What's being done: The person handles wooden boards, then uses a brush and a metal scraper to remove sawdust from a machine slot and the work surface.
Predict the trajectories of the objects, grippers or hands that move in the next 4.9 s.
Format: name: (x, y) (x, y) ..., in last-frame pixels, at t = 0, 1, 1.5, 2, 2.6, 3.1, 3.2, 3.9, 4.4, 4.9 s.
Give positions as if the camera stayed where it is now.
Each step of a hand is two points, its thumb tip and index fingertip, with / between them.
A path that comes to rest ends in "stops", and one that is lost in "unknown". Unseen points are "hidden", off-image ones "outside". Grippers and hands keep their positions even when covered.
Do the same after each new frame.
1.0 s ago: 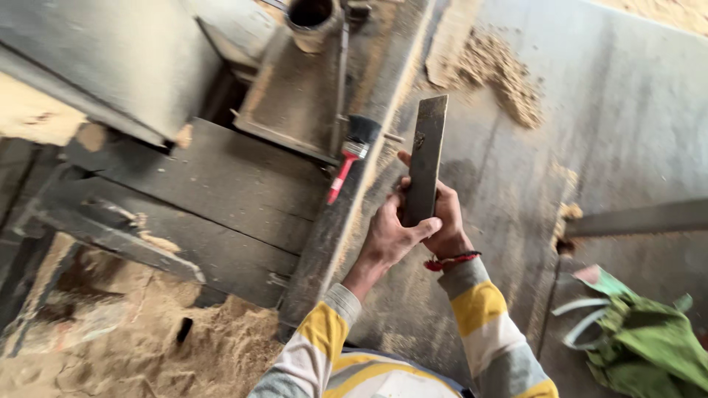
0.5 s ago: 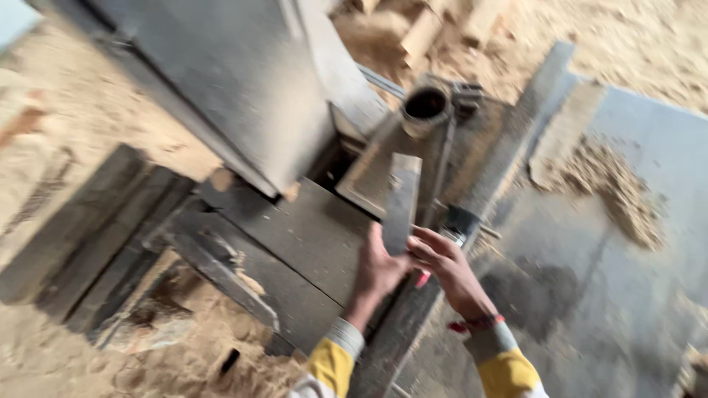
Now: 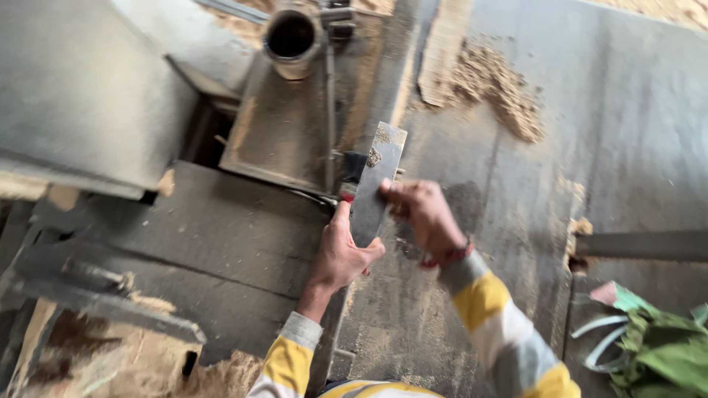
flat metal scraper blade: (376, 184) (446, 179) (443, 191) (307, 143) (310, 128) stops
thin wooden board: (445, 44) (445, 44) (445, 44) (445, 44) (447, 11) (493, 43) (472, 76) (483, 119) (558, 39) (552, 136)
pile of sawdust: (496, 84) (496, 84) (496, 84) (496, 84) (496, 84) (496, 84) (496, 84) (496, 84) (605, 24) (615, 40)
left hand: (379, 239)/(364, 208) (427, 229)/(418, 205) (445, 235)/(428, 211) (298, 159)/(306, 171) (310, 149)/(298, 147) (396, 119)/(381, 103) (422, 133)/(406, 114) (460, 187)/(451, 169) (463, 181)/(455, 164) (424, 197)/(426, 186)
right hand: (388, 184)/(382, 192) (508, 109)/(500, 114) (440, 188)/(434, 191) (443, 146)/(442, 131) (427, 78)/(450, 78) (481, 117)/(488, 112) (467, 145)/(471, 146) (515, 164)/(509, 149) (575, 76)/(575, 72) (537, 202)/(543, 189)

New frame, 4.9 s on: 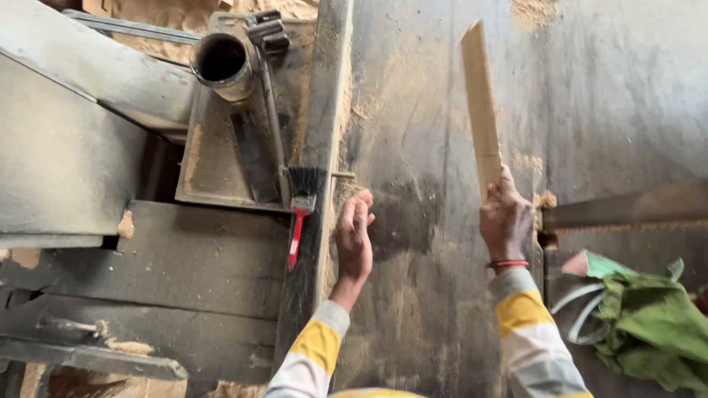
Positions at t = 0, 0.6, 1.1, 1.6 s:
thin wooden board: (482, 116) (377, 146) (234, 138) (246, 170)
left hand: (356, 203)/(365, 188) (394, 199)/(348, 167) (257, 148)/(217, 126) (247, 164)/(272, 123)
right hand: (488, 185)/(492, 170) (392, 211)/(390, 190) (315, 207)/(310, 213) (371, 262)/(350, 275)

